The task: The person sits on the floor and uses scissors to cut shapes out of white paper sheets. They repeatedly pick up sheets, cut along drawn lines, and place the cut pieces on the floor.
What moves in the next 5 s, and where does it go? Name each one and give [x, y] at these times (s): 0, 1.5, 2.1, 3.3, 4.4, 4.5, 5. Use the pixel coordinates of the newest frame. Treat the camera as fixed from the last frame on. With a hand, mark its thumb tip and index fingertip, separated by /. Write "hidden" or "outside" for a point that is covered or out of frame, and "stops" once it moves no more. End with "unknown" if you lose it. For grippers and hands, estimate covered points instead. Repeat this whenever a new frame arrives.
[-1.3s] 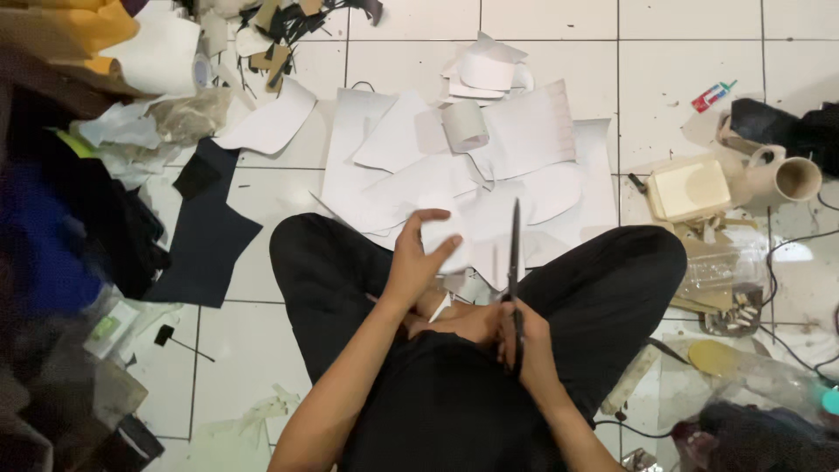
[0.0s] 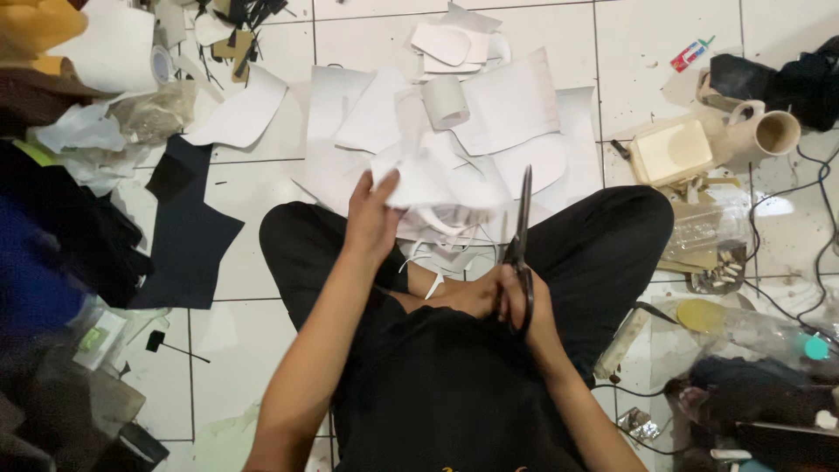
black scissors: [519, 256] [471, 306] [474, 311] [487, 283] [504, 279] [505, 280] [513, 264]
large white paper sheet with drawn outlines: [433, 190] [338, 177] [335, 172] [367, 174] [405, 189] [406, 189] [412, 164]
left hand: [398, 166]/[381, 164] [426, 253]/[398, 177] [429, 266]/[400, 196] [440, 320]/[432, 226] [451, 323]/[462, 244] [452, 322]/[464, 245] [390, 276]/[406, 257]
right hand: [505, 269]/[502, 291] [479, 362]/[442, 315] [481, 369]/[472, 350] [506, 344]/[460, 298] [502, 314]/[489, 318] [507, 315]/[492, 320] [544, 315]/[498, 323]

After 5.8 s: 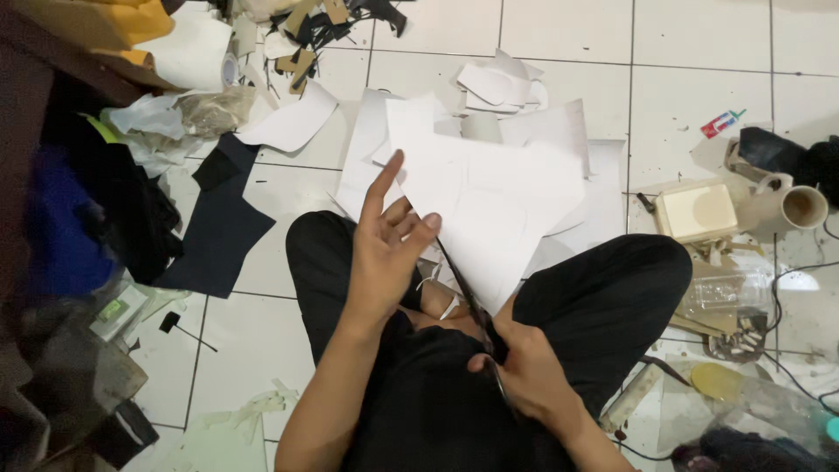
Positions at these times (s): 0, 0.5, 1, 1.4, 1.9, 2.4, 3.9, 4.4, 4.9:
black scissors: [482, 321] [490, 324] [489, 324] [496, 327] [495, 328] [496, 326] [503, 318] stops
large white paper sheet with drawn outlines: [488, 197] [471, 158] [481, 169] [496, 174] [495, 182] [495, 183] [512, 194] [508, 203] [509, 211]
left hand: [436, 218]/[402, 157] [428, 221]/[409, 182] [448, 235]/[436, 198] [458, 245]/[449, 201] [468, 259]/[450, 210] [474, 259]/[458, 210] [480, 277]/[466, 227] [471, 264]/[456, 213] [472, 270]/[458, 219]
right hand: [467, 352]/[493, 282] [484, 365]/[486, 288] [506, 371]/[482, 365] [528, 374]/[458, 357] [515, 387]/[476, 368] [509, 382]/[491, 374] [506, 371]/[501, 370] [502, 372]/[487, 365] [507, 372]/[493, 371]

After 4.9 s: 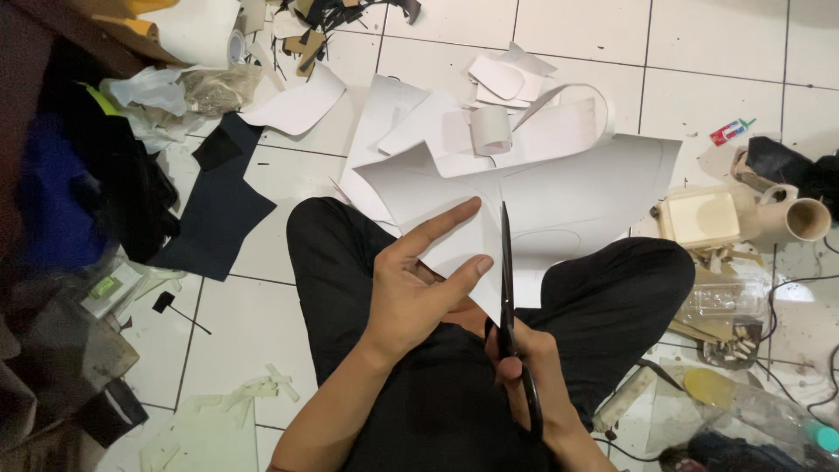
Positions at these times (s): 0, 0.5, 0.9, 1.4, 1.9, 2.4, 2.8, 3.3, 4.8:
black scissors: [507, 312] [507, 310] [505, 308] [502, 307] [504, 311] [504, 318] [506, 321] [511, 330] [567, 300]
large white paper sheet with drawn outlines: [524, 203] [526, 219] [528, 233] [527, 249] [529, 268] [525, 260] [528, 265] [536, 242] [493, 260]
pointed white paper cutout: hidden hidden hidden hidden hidden hidden hidden [467, 264] [499, 124]
left hand: [483, 261]/[471, 209] [487, 257]/[471, 207] [481, 255]/[470, 206] [487, 253]/[474, 208] [486, 258]/[477, 208] [484, 266]/[472, 200] [487, 277]/[479, 207] [493, 293]/[480, 199] [500, 117]/[457, 99]
right hand: [514, 366]/[495, 365] [514, 361]/[462, 318] [514, 361]/[498, 364] [515, 365]/[487, 353] [521, 373]/[497, 367] [516, 384]/[495, 370] [518, 383]/[507, 373] [524, 392]/[497, 368] [563, 309]/[541, 347]

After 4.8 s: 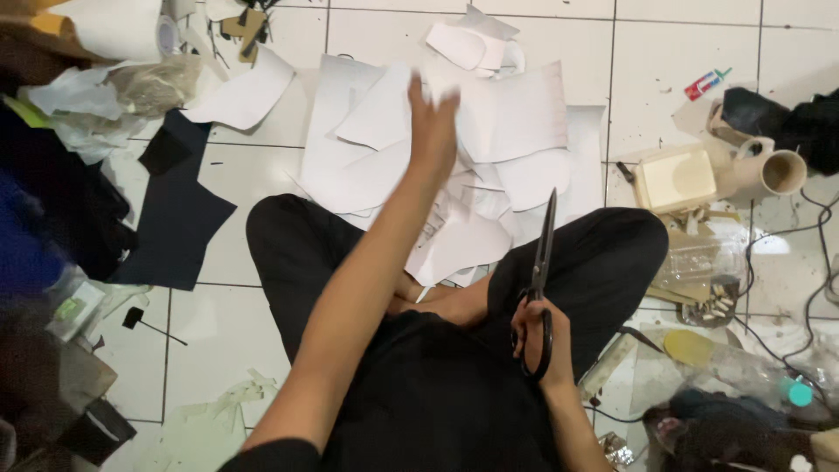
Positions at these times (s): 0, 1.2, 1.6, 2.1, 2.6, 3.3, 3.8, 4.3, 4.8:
black scissors: [539, 282] [519, 239] [517, 247] [496, 279] [451, 329] [467, 318] [468, 309] [485, 315] [464, 315]
large white paper sheet with drawn outlines: [461, 246] [443, 280] [435, 246] [323, 175] [322, 176] [389, 178] [386, 176] [437, 188] [472, 193]
pointed white paper cutout: [456, 98] [455, 56] stops
left hand: [457, 91]/[411, 74] [456, 227]/[465, 204] [480, 315]/[476, 297] [376, 225]/[350, 197] [380, 228]/[366, 206] [429, 267]/[425, 249] [427, 263]/[426, 245] [452, 287]/[444, 304] [426, 259]/[434, 229]
right hand: [534, 292]/[516, 331] [469, 278]/[493, 264] [455, 254]/[472, 248] [471, 315]/[483, 309] [452, 379]/[434, 349] [469, 384]/[460, 356] [467, 377]/[469, 365] [489, 386]/[464, 362] [467, 382]/[463, 363]

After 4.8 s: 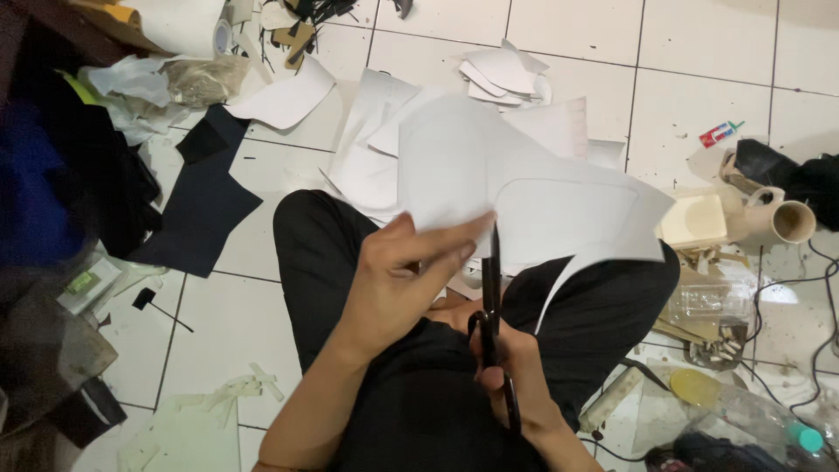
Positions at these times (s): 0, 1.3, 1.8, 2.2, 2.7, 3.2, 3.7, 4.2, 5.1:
black scissors: [492, 312] [500, 325] [502, 323] [499, 319] [503, 318] [515, 319] [510, 314] stops
large white paper sheet with drawn outlines: [518, 190] [524, 208] [523, 205] [526, 227] [524, 233] [554, 253] [547, 226] stops
rounded white paper cutout: hidden hidden hidden hidden hidden [472, 259] [465, 261] [464, 271] [447, 256]
left hand: [468, 249]/[480, 220] [484, 271]/[489, 215] [481, 270]/[489, 212] [483, 264]/[477, 205] [480, 269]/[476, 213] [491, 297]/[490, 240] [481, 293]/[481, 219] [475, 294]/[487, 236] [426, 245]/[383, 138]
right hand: [496, 372]/[483, 363] [509, 385]/[480, 361] [504, 384]/[488, 366] [504, 384]/[486, 363] [497, 372]/[461, 350] [507, 372]/[477, 347] [509, 372]/[486, 362] [519, 375]/[491, 354] [538, 380]/[494, 374]

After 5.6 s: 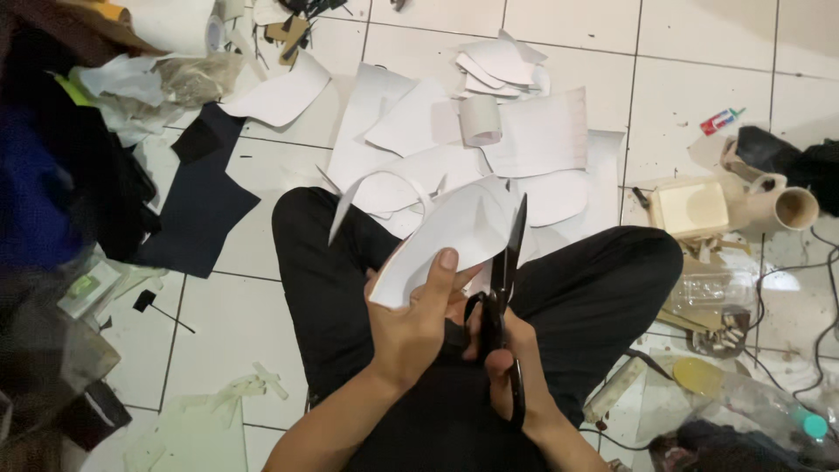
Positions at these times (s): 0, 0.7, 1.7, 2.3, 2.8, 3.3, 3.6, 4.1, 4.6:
rounded white paper cutout: [446, 239] [446, 250] [445, 254] [446, 265] [431, 219] [429, 224] [420, 212] [432, 198] [441, 210]
left hand: [455, 257]/[459, 230] [450, 264]/[452, 271] [446, 272]/[456, 260] [444, 279]/[455, 265] [412, 213]/[389, 172] [476, 244]/[460, 197] [467, 234]/[450, 182] [477, 229]/[465, 170] [483, 247]/[477, 173]
right hand: [507, 357]/[469, 337] [526, 379]/[492, 356] [525, 365]/[497, 352] [525, 367]/[503, 356] [524, 356]/[508, 370] [515, 364]/[485, 349] [518, 374]/[485, 360] [520, 366]/[482, 358] [515, 370]/[496, 358]

